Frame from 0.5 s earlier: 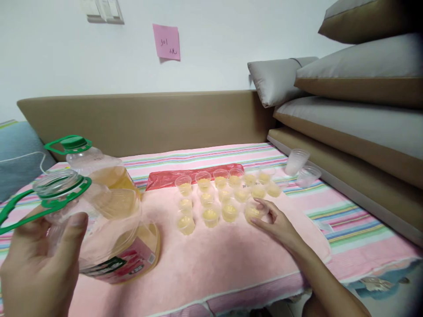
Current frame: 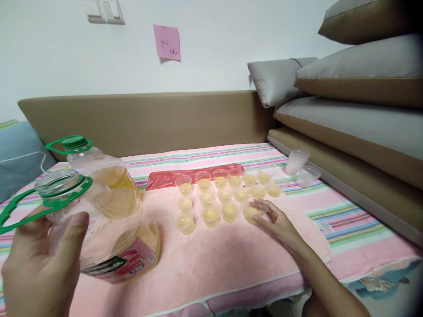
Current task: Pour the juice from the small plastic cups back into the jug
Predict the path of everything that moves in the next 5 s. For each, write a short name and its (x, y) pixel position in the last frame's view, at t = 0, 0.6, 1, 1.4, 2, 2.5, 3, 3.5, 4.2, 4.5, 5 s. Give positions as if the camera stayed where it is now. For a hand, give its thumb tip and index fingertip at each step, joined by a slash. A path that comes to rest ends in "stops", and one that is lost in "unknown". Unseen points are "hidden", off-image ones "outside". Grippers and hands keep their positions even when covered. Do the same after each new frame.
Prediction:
small clear plastic cup: (254, 210) (259, 197) (159, 180) (96, 176) (89, 171) (84, 168) (80, 168) (76, 168) (71, 165) (69, 164) (60, 164)
right hand: (252, 214)/(253, 202) (255, 201)/(258, 183) (144, 188)/(163, 163) (80, 193)/(100, 163) (88, 192)/(80, 161) (88, 192)/(73, 159) (88, 189)/(63, 158) (83, 190)/(57, 159) (68, 195)/(51, 161) (71, 194)/(44, 162) (68, 195)/(35, 167)

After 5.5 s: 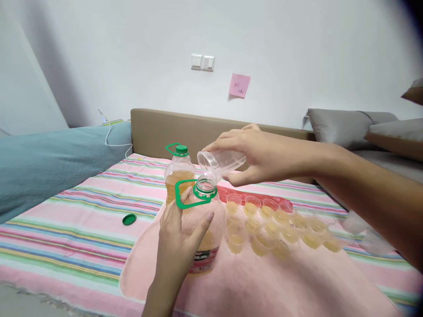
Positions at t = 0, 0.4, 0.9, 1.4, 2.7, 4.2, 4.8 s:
small clear plastic cup: (220, 162) (217, 161) (215, 162) (213, 161) (213, 158) (207, 165) (208, 166)
right hand: (225, 179)/(204, 161) (220, 179)/(204, 165) (219, 179)/(201, 165) (218, 179)/(197, 166) (220, 176)/(192, 165) (218, 167)/(189, 173) (219, 166)/(189, 174)

